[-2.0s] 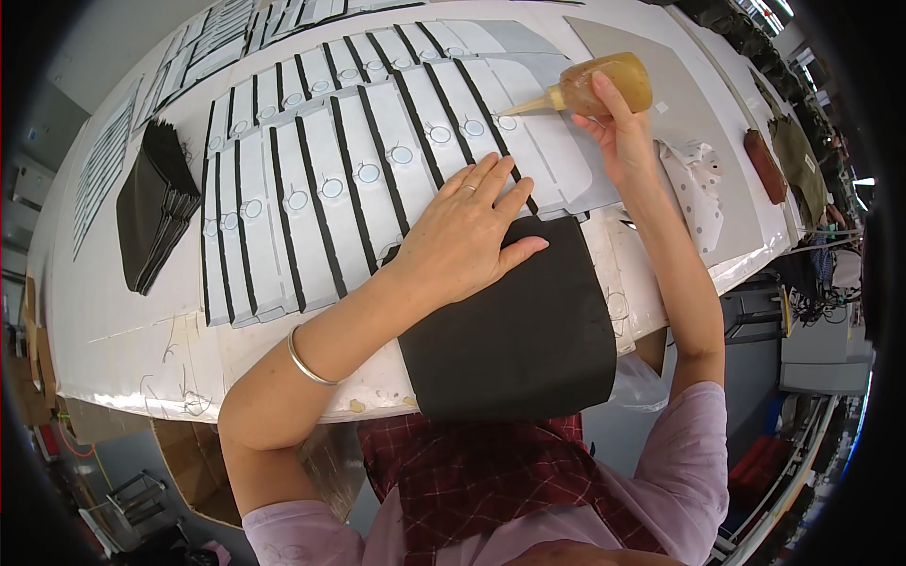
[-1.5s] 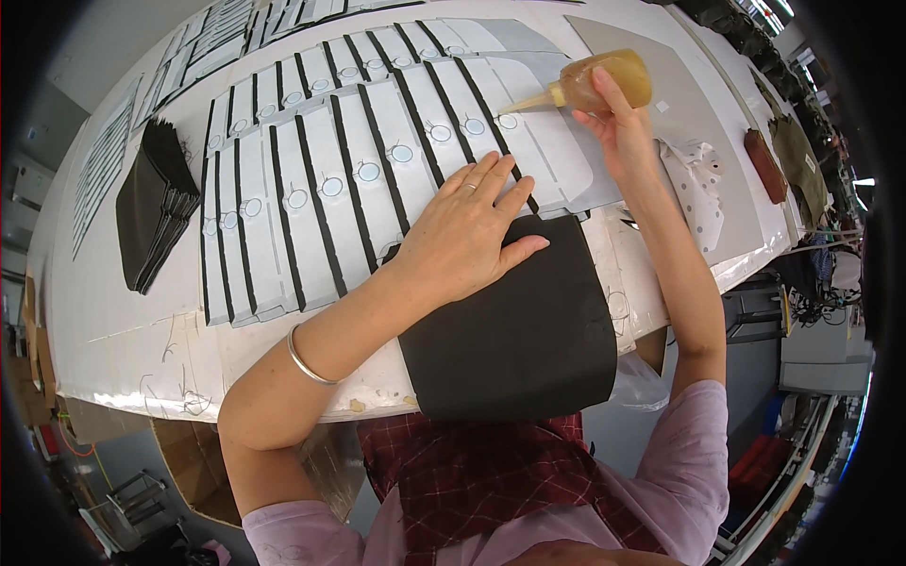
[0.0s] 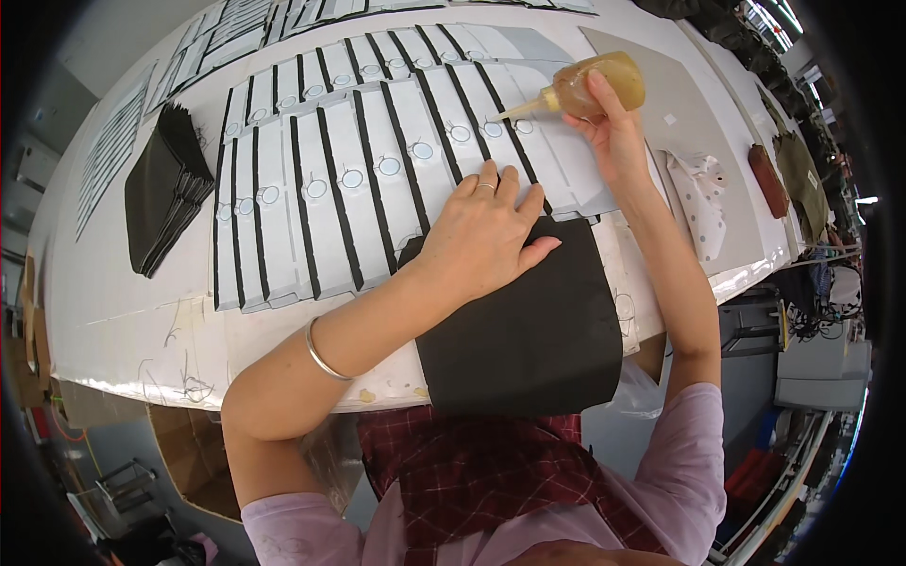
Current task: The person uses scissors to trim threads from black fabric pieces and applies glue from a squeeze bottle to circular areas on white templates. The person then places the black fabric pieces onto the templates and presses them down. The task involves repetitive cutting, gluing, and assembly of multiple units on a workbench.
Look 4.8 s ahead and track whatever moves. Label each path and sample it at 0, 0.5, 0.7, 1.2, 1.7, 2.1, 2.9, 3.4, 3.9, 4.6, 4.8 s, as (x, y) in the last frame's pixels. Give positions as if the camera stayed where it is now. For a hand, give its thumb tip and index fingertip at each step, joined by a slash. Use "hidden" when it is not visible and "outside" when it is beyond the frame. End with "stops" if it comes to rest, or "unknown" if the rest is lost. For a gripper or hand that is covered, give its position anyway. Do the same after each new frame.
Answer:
amber glue squeeze bottle: (595, 86) (583, 86) (582, 88) (585, 89) (620, 79) (571, 73) (556, 72) (585, 64) (522, 78) (513, 78) (551, 59)
right hand: (595, 75)/(585, 72) (581, 77)/(572, 74) (581, 79)/(572, 76) (586, 77)/(573, 77) (644, 65)/(603, 58) (568, 63)/(558, 62) (547, 65)/(541, 59) (602, 52)/(566, 50) (515, 70)/(506, 66) (508, 69)/(500, 64) (569, 41)/(531, 44)

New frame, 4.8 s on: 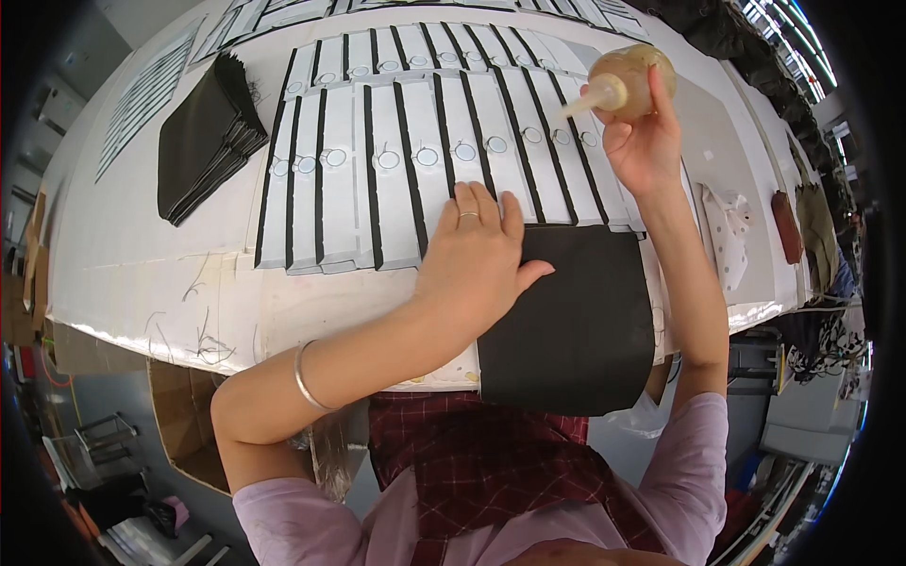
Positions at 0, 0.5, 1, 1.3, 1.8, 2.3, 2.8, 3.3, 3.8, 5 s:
amber glue squeeze bottle: (627, 83) (567, 86) (560, 86) (562, 83) (556, 72) (520, 80) (519, 87) (526, 86) (492, 72) (490, 76)
left hand: (537, 265)/(502, 199) (526, 275)/(492, 204) (527, 273)/(492, 203) (527, 273)/(492, 203) (511, 263)/(456, 196) (511, 262)/(456, 196) (510, 261)/(456, 196) (509, 263)/(451, 199) (504, 259)/(443, 199) (502, 256)/(448, 200)
right hand: (647, 71)/(610, 66) (562, 79)/(552, 75) (557, 77)/(548, 72) (554, 78)/(546, 72) (565, 60)/(541, 61) (511, 75)/(505, 70) (513, 77)/(504, 75) (527, 73)/(509, 72) (483, 63)/(480, 60) (479, 67)/(476, 65)

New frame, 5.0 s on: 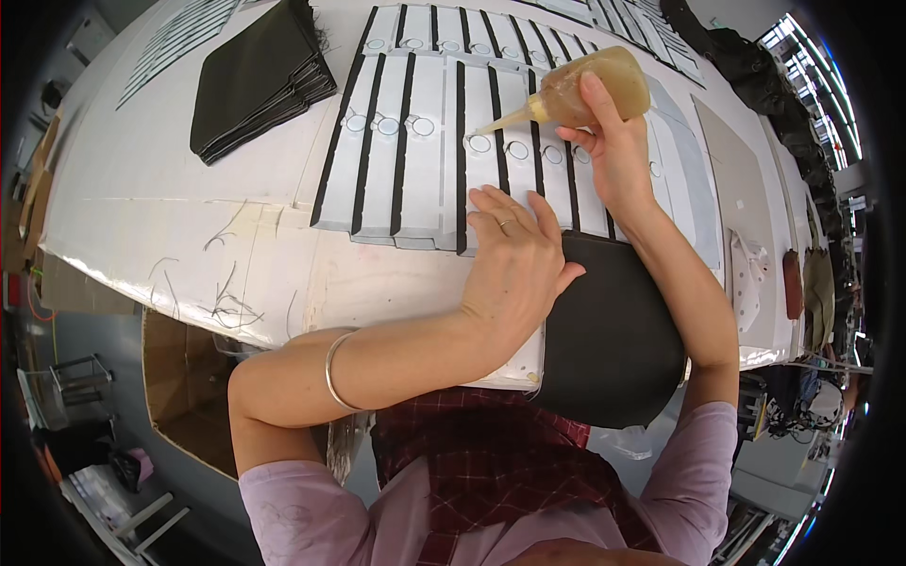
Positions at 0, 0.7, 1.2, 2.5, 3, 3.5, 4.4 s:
amber glue squeeze bottle: (592, 89) (588, 94) (548, 61) (508, 43) (492, 48) (497, 47) (459, 44)
left hand: (563, 262)/(525, 197) (539, 285)/(506, 209) (454, 250)/(422, 178) (458, 250)/(419, 183) stops
right hand: (591, 79)/(576, 74) (593, 83)/(573, 77) (543, 50)/(535, 48) (503, 30)/(494, 30) (480, 39)/(476, 37) (483, 40)/(480, 37) (447, 33)/(448, 32)

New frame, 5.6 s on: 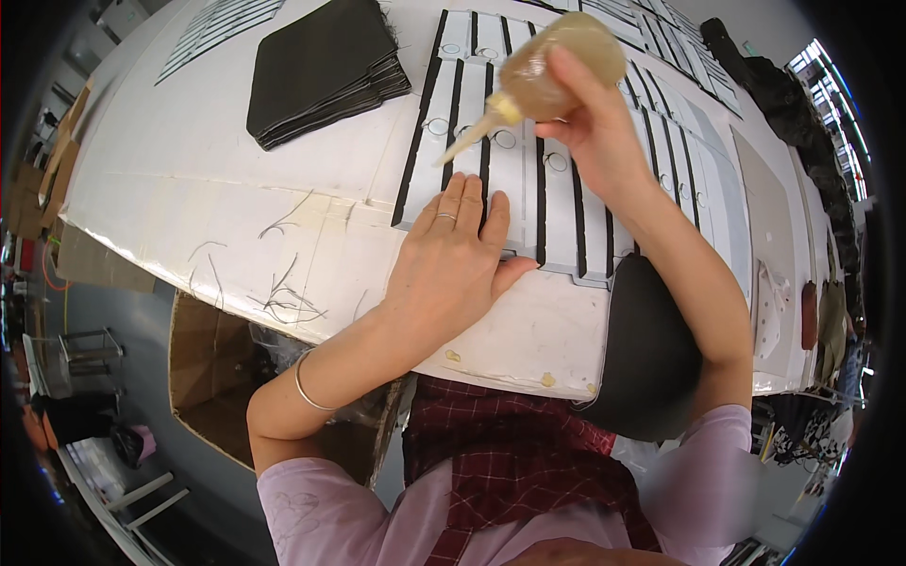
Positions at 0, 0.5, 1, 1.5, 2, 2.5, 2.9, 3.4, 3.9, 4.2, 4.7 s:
amber glue squeeze bottle: (558, 71) (824, 213) (778, 245) (757, 225) stops
sheet of white templates with black stripes: (571, 146) (571, 146) (571, 146) (571, 146) (566, 143) (569, 142) (582, 117) (375, 117) (302, 166) (299, 181) (232, 193)
left hand: (521, 262)/(494, 197) (299, 266)/(262, 224) (211, 342)/(183, 319) (374, 109)/(376, 126) (400, 70)/(410, 85) (441, 74)/(438, 81) (452, 39)/(447, 48) (163, 139)/(173, 141) (149, 198)/(151, 203) (137, 182)/(117, 175) (177, 443)/(152, 437)
right hand: (565, 55)/(542, 53) (832, 222)/(821, 190) (772, 238)/(769, 220) (745, 216)/(743, 211) (729, 192)/(728, 175) (733, 161)/(732, 149) (739, 128)/(737, 115) outside (439, 30)/(439, 29) (418, 122)/(416, 113) (316, 218)/(320, 184)

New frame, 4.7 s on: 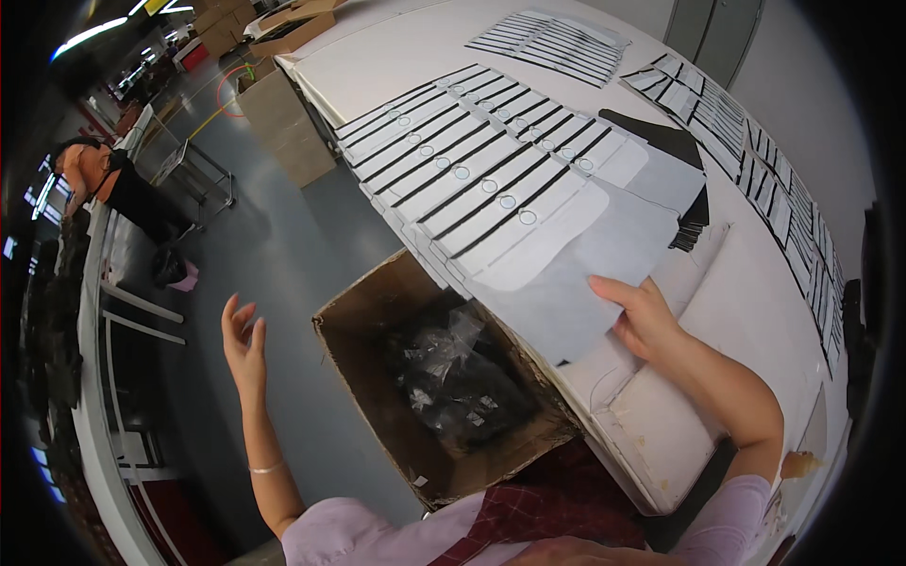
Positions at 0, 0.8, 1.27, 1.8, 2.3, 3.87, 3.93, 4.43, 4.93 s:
sheet of white templates with black stripes: (521, 195) (422, 45) stops
thin stack of black fabric pieces: (697, 498) (697, 498) (697, 498) (697, 498) (697, 515) (687, 471) (689, 474) (694, 483) (603, 266)
left hand: (259, 321)/(237, 295) (288, 358)/(278, 339) (464, 274)/(460, 270) (711, 315)/(738, 277) (712, 488)/(739, 436) (740, 406)/(733, 387) (741, 408)/(734, 390) (748, 418)/(740, 398) (638, 170)/(615, 92)
right hand: (592, 275)/(592, 248) (474, 180)/(484, 159) (601, 391)/(586, 373) (771, 474)/(783, 457) unknown

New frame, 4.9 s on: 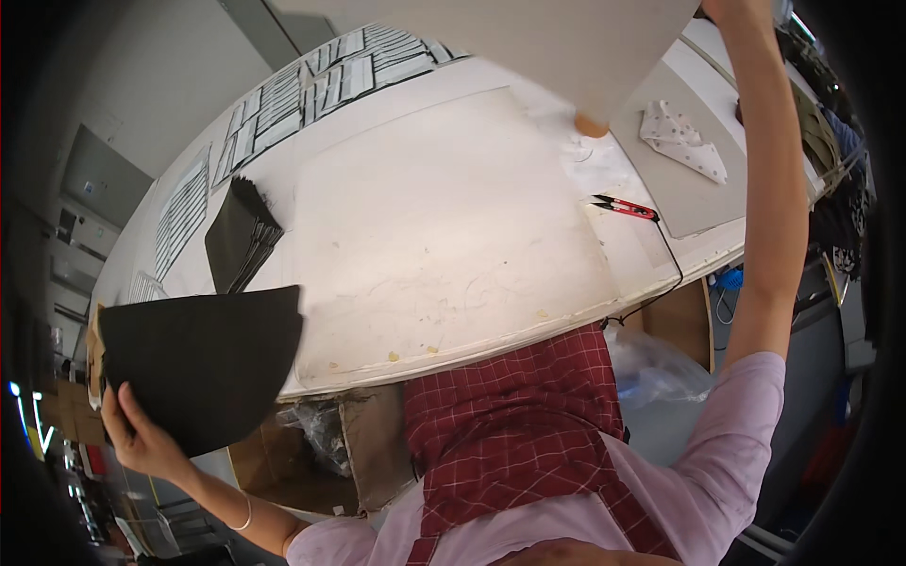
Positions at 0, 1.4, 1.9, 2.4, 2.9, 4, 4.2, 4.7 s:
thin stack of black fabric pieces: (202, 361) (378, 285) (419, 296) (431, 314) (426, 309) stops
large grey cardboard sheet: (545, 28) (476, 236) (465, 247) stops
red thread snips: (626, 208) (626, 208) (639, 206) (661, 161) (537, 247) (504, 277) (546, 313) (512, 376)
left hand: (119, 392)/(109, 382) (350, 201)/(347, 207) (394, 206)/(392, 217) (409, 230)/(401, 219) (476, 290)/(474, 280) (473, 275)/(467, 279) (311, 415)/(306, 406) (486, 311)/(456, 340)
right hand: outside (540, 128)/(539, 118) (649, 218)/(642, 201) (675, 186)/(672, 177) (545, 268)/(545, 258) (513, 293)/(526, 286) (532, 351)/(534, 300) (514, 386)/(508, 316)

